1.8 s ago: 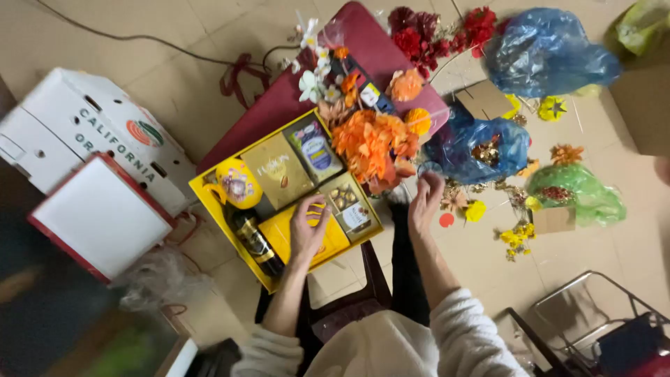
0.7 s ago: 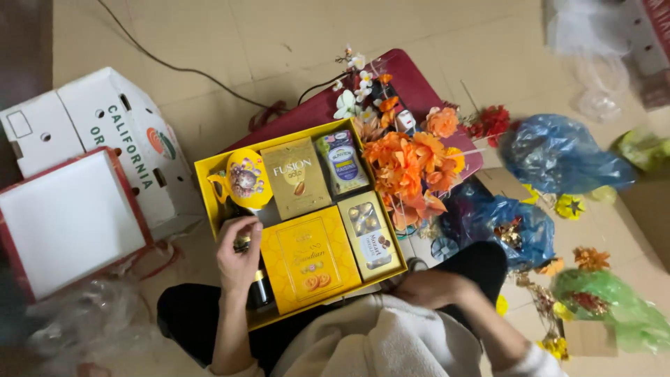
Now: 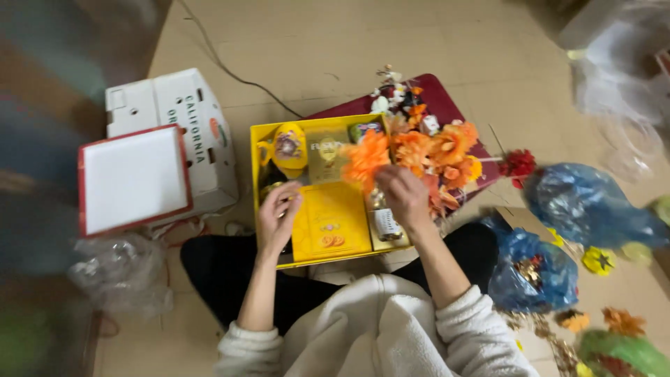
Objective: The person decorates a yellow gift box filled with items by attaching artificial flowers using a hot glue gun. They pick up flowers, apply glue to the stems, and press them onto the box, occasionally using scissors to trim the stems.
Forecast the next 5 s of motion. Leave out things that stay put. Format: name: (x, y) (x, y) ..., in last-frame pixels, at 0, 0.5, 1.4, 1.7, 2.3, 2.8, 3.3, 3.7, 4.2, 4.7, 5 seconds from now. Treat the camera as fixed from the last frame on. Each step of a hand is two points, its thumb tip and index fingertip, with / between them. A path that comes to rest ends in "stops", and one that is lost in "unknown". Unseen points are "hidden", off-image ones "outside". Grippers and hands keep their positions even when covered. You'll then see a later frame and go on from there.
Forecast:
large bright orange artificial flower: (366, 159) (306, 188) (300, 184) (299, 189) (291, 185) (292, 185) (292, 182) (292, 185) (294, 183) (296, 183) (297, 176)
blue hot glue gun: hidden hidden hidden hidden hidden hidden hidden hidden (457, 182) (513, 148) (417, 167)
light orange artificial dahlia: (412, 150) (412, 150) (412, 150) (412, 150) (412, 150) (412, 150) (407, 125) (410, 118) stops
left hand: (299, 197)/(295, 183) (296, 191)/(287, 178) (296, 181)/(277, 163) (295, 190)/(279, 174) (289, 187)/(272, 166) (290, 186)/(273, 166) (290, 184)/(273, 165) (290, 185)/(272, 166) (292, 185)/(274, 165) (291, 184)/(275, 165) (287, 178)/(270, 160)
right hand: (378, 176)/(373, 176) (327, 174)/(330, 158) (316, 181)/(314, 164) (355, 176)/(357, 160) (455, 179)/(458, 174) (423, 187)/(433, 171) (420, 160)/(424, 146) (491, 181)/(486, 184) (442, 186)/(455, 174) (502, 171)/(523, 162) (413, 183)/(418, 195)

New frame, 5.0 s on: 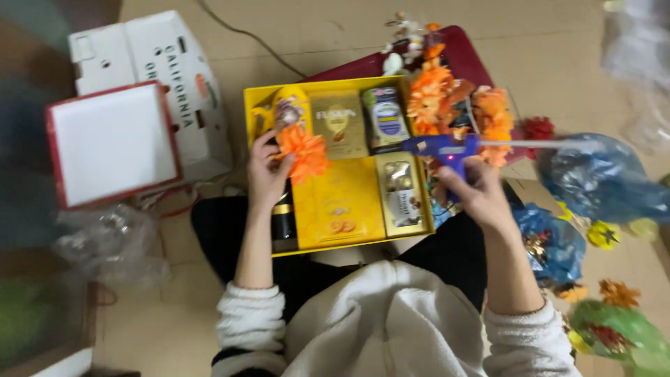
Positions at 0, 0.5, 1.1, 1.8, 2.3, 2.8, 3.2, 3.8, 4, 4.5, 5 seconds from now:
large bright orange artificial flower: (303, 153) (278, 131) (284, 132) (282, 132) (282, 132) (299, 145) (303, 151) (300, 151) (301, 151) (307, 155) (312, 154)
blue hot glue gun: (446, 150) (345, 157) (338, 159) (349, 155) (356, 151) (373, 130) (356, 117) (365, 124) (365, 124) (365, 124) (381, 100)
left hand: (292, 156)/(274, 134) (264, 140)/(239, 123) (271, 140)/(245, 123) (268, 141)/(242, 123) (269, 142)/(244, 123) (286, 149)/(267, 128) (294, 150)/(280, 134) (292, 151)/(277, 132) (292, 150)/(276, 129) (296, 147)/(277, 123) (303, 148)/(296, 132)
right hand: (439, 168)/(442, 181) (342, 173)/(356, 187) (337, 173)/(349, 189) (346, 169)/(361, 187) (354, 163)/(367, 181) (401, 154)/(386, 118) (378, 146)/(354, 123) (311, 193)/(307, 183) (302, 201)/(311, 188) (353, 150)/(361, 156) (369, 114)/(382, 119)

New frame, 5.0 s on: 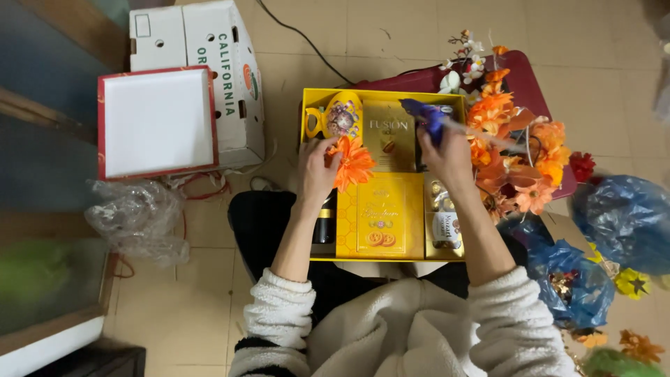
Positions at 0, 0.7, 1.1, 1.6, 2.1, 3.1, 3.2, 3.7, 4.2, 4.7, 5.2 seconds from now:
blue hot glue gun: (428, 117) (374, 126) (376, 128) (378, 130) (409, 125) (464, 139) (461, 141) (500, 180) (659, 208) (668, 206) outside
left hand: (342, 156)/(338, 139) (340, 161)/(343, 157) (341, 162)/(345, 159) (340, 161)/(344, 158) (334, 144)/(329, 132) (337, 140)/(330, 124) (336, 139)/(329, 124) (353, 176)/(336, 146) (333, 204)/(321, 179) (420, 227)/(420, 205) (494, 209)/(517, 198)
right hand: (414, 130)/(426, 136) (367, 135)/(383, 163) (370, 136)/(388, 167) (374, 138)/(389, 163) (404, 128)/(405, 168) (469, 145)/(445, 156) (463, 148)/(441, 159) (500, 184)/(480, 194) (669, 219)/(637, 201) outside/(643, 186) outside/(668, 200)

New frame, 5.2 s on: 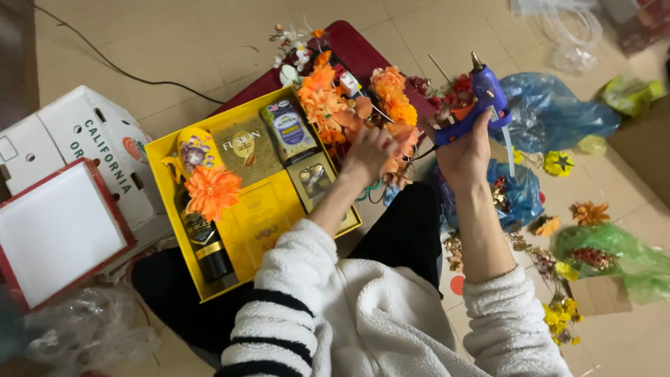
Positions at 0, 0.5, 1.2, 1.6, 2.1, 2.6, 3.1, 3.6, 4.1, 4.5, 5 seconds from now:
blue hot glue gun: (483, 103) (521, 126) (547, 160) (571, 186) (381, 177) (314, 184) (317, 185) (317, 184) (322, 182) (283, 234) (255, 249)
dusty peach artificial flower: (402, 139) (400, 133) (392, 136) (388, 121) (250, 202) (184, 272) (219, 276) (221, 270) (214, 277) (219, 277) (195, 270)
left hand: (380, 166)/(390, 148) (401, 164)/(406, 155) (382, 154)/(383, 152) (375, 123)/(381, 116) (247, 209)/(237, 208) (179, 262)/(173, 265) (217, 271)/(210, 252) (210, 265)/(204, 257) (182, 282)/(182, 273) (239, 280)/(219, 260) (196, 274)/(191, 271)
right hand: (494, 113)/(460, 97) (532, 141)/(498, 121) (558, 172)/(535, 152) (578, 194)/(560, 179) (376, 194)/(380, 185) (317, 198)/(318, 177) (315, 196)/(320, 179) (315, 196)/(321, 179) (321, 194)/(326, 175) (288, 245)/(310, 250) (253, 259)/(285, 262)

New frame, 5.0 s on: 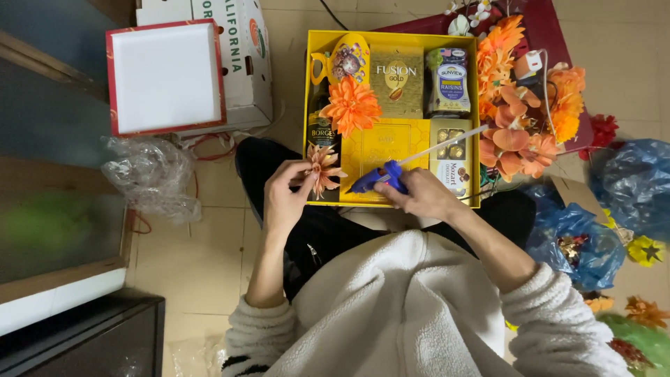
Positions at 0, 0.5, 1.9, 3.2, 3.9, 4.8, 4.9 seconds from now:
blue hot glue gun: (381, 179) (378, 176) (398, 155) (402, 155) (432, 167) (600, 168) (596, 166)
dusty peach artificial flower: (322, 170) (321, 167) (339, 184) (343, 183) (347, 186) (338, 181) (338, 181)
left hand: (317, 174)/(313, 168) (316, 171)/(310, 164) (337, 187)/(339, 179) (348, 190)/(353, 177) (343, 174)/(350, 169) (464, 149)/(466, 144) (473, 127)/(479, 117)
right hand: (379, 188)/(401, 205) (376, 185)/(401, 203) (397, 159)/(398, 192) (403, 160)/(401, 184) (427, 179)/(437, 184) (604, 176)/(590, 172) (598, 176)/(583, 173)

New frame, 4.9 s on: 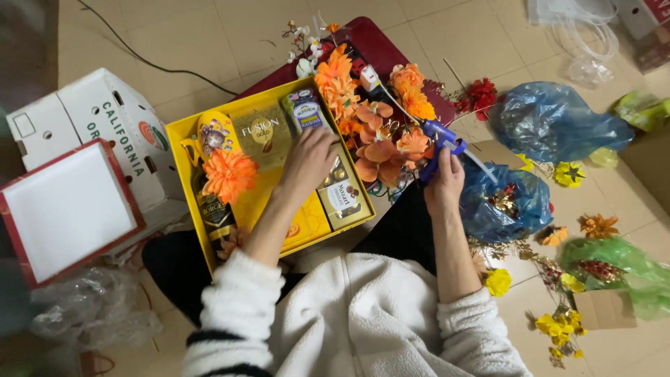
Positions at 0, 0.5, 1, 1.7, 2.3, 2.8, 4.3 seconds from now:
blue hot glue gun: (443, 141) (442, 127) (405, 113) (383, 105) (417, 102) (340, 112) (351, 128)
thin branch with small orange blossoms: (338, 55) (343, 83) (310, 160) (261, 175) (310, 151) (249, 156) (273, 146)
light orange artificial dahlia: (335, 81) (334, 70) (327, 77) (318, 81) stops
left hand: (337, 149)/(337, 140) (351, 113)/(354, 109) (294, 162)/(299, 157) (242, 221)/(242, 215) (266, 188)/(266, 177) (269, 197)/(272, 188) (303, 182)/(307, 172)
right hand: (447, 149)/(439, 150) (445, 137)/(439, 137) (407, 123)/(405, 127) (390, 112)/(390, 118) (421, 111)/(421, 108) (345, 115)/(353, 124) (325, 215)/(370, 176)

